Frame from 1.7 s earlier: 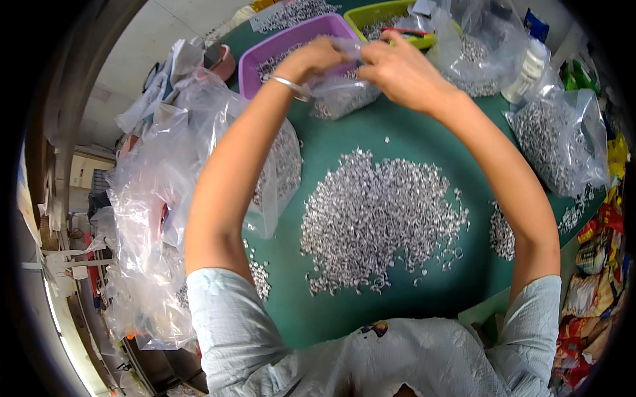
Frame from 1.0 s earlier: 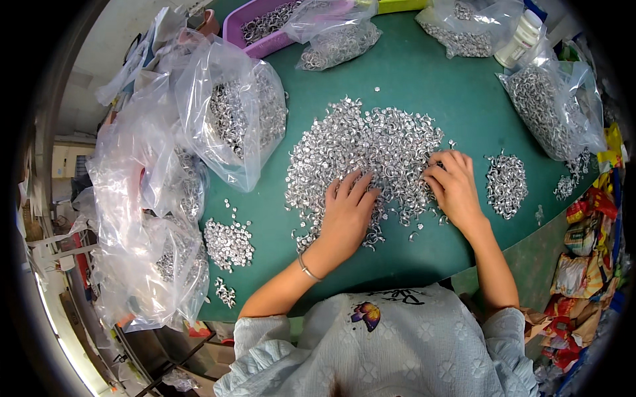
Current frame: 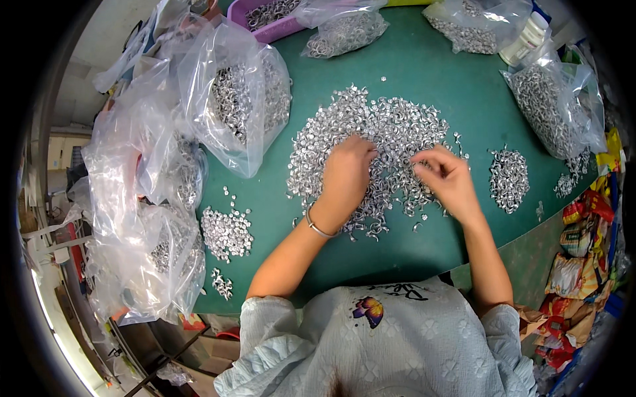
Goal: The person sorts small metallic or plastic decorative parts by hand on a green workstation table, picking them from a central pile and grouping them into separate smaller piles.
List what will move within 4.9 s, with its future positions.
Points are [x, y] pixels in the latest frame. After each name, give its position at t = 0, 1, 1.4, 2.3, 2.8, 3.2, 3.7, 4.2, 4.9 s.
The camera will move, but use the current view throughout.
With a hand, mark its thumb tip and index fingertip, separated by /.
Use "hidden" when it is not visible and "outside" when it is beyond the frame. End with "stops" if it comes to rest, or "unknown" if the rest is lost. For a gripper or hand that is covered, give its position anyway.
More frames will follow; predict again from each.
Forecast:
left hand: [369, 152]/[369, 145] [348, 183]/[349, 180] [322, 191]/[331, 188] [359, 208]/[358, 188] [315, 161]/[308, 151] [302, 157]/[305, 160] [320, 212]/[334, 209] [352, 240]/[370, 236] [385, 245]/[394, 236]
right hand: [415, 172]/[414, 164] [381, 177]/[380, 164] [399, 186]/[398, 175] [377, 168]/[370, 151] [368, 154]/[368, 147] [353, 131]/[356, 122] [346, 188]/[348, 181] [374, 231]/[387, 239] [380, 207]/[358, 214]

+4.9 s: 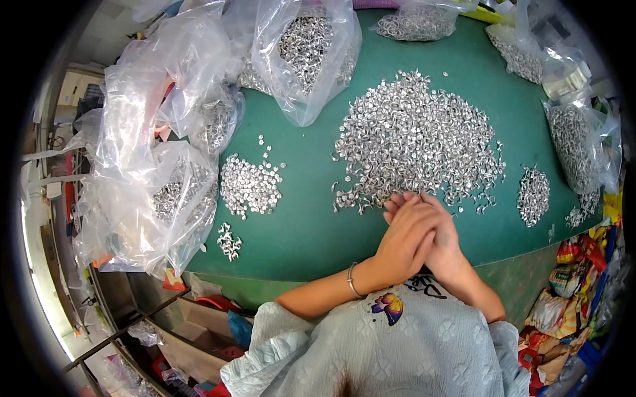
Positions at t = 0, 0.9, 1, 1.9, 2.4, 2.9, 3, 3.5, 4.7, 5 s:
small clear plastic bag of metal rings: [416, 21] [416, 21] [416, 21] [416, 21] [416, 21] [416, 21] [416, 21] [421, 19] [416, 47] hidden
handful of silver rings: hidden hidden hidden hidden [439, 209] [451, 201] [464, 188] hidden hidden hidden
left hand: [425, 228]/[437, 220] [352, 180]/[354, 169] [355, 181]/[356, 170] [396, 187]/[392, 180] [425, 215]/[440, 205] [402, 193]/[415, 181] [393, 190]/[402, 178] [387, 197]/[393, 179] [331, 234]/[339, 209] [329, 238]/[337, 224]
right hand: [424, 191]/[400, 192] [401, 221]/[396, 201] [413, 213]/[411, 192] [432, 193]/[435, 182] [439, 182]/[420, 181] [447, 166]/[442, 182] [456, 152]/[452, 171] outside [406, 236]/[404, 214] [384, 249]/[378, 224]

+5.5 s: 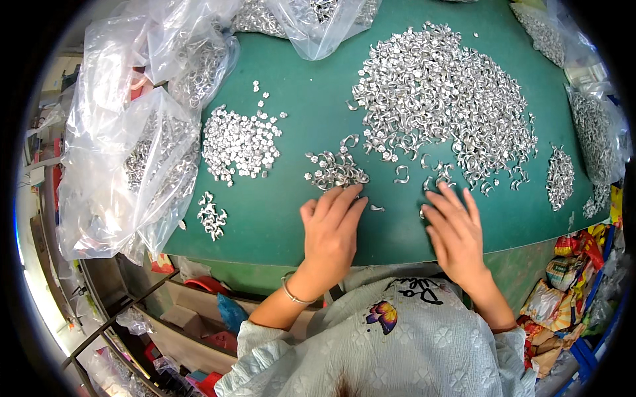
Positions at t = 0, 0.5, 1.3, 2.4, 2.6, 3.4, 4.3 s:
left hand: [354, 219]/[365, 199] [388, 208]/[400, 184] [403, 237]/[414, 218] [425, 213]/[433, 175] [421, 214]/[428, 175] [387, 209]/[412, 179] [383, 151]/[393, 109]
right hand: [428, 228]/[425, 205] [435, 207]/[434, 181] [445, 209]/[450, 179] [454, 188]/[449, 168] [462, 195]/[453, 172] [444, 216]/[447, 188] [384, 194]/[381, 179]

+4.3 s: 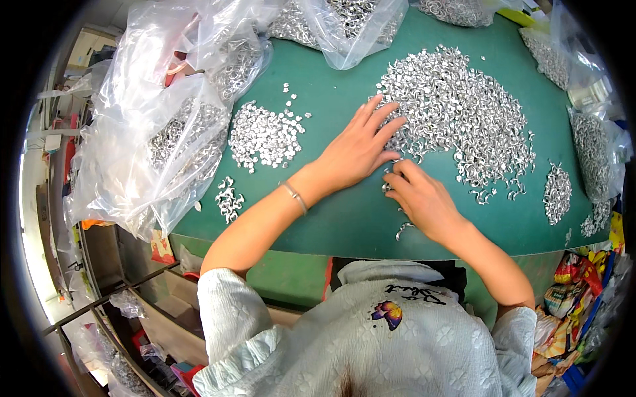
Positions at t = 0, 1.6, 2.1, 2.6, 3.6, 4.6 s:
left hand: [392, 157]/[403, 120] [355, 198]/[371, 158] [370, 193]/[373, 160] [370, 193]/[376, 172] [368, 220]/[372, 194] [439, 203]/[462, 191]
right hand: [390, 196]/[388, 182] [439, 174]/[433, 150] [420, 179]/[421, 167] [412, 187]/[407, 170] [434, 221]/[443, 215] [497, 208]/[507, 195]

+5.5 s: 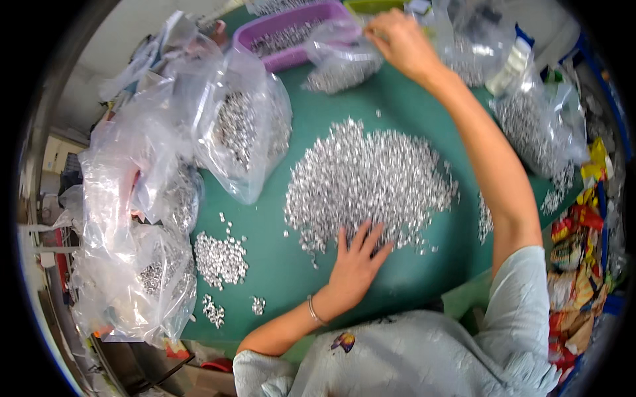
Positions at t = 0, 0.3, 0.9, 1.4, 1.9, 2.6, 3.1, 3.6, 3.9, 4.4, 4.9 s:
small cluster of curved silver parts: hidden hidden hidden [399, 251] [387, 255] [373, 275] [320, 294] [282, 300] stops
left hand: [371, 263]/[386, 243] [351, 245]/[360, 228] [339, 230]/[347, 211] [333, 262]/[341, 247] [352, 276]/[360, 257] [364, 290]/[370, 257] [335, 300]/[332, 285] [332, 301]/[332, 285] [355, 298]/[353, 281] [340, 284]/[337, 267] [347, 295]/[330, 268]
right hand: [370, 33]/[371, 27] [404, 239]/[417, 200] [405, 244]/[400, 230] [403, 255]/[405, 238] [402, 263]/[399, 247] [377, 280]/[370, 265] [371, 251]/[370, 240] [358, 266]/[345, 244] [395, 277]/[384, 262] [359, 275]/[347, 256] [377, 287]/[360, 271]

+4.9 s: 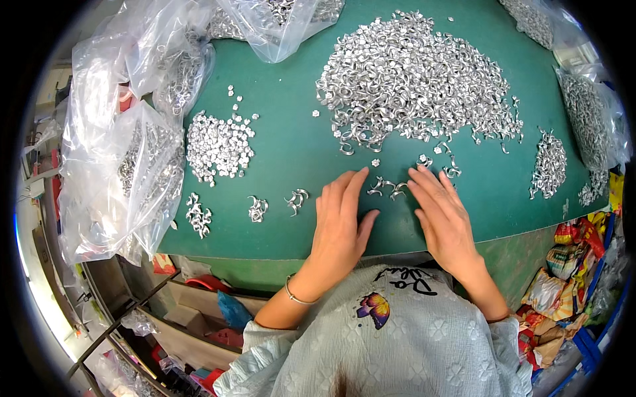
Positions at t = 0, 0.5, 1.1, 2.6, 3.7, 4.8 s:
small clump of silver parts: [450, 169] [450, 169] [450, 169] [454, 186] [419, 201] hidden
left hand: [378, 214]/[371, 170] [375, 204]/[367, 189] [385, 231]/[395, 214] [402, 197]/[412, 177] [380, 170]/[388, 156] [314, 199]/[315, 185]
right hand: [419, 212]/[406, 185] [411, 204]/[406, 179] [411, 232]/[411, 218] [443, 205]/[452, 181] [416, 220]/[418, 188] [451, 163]/[454, 152]

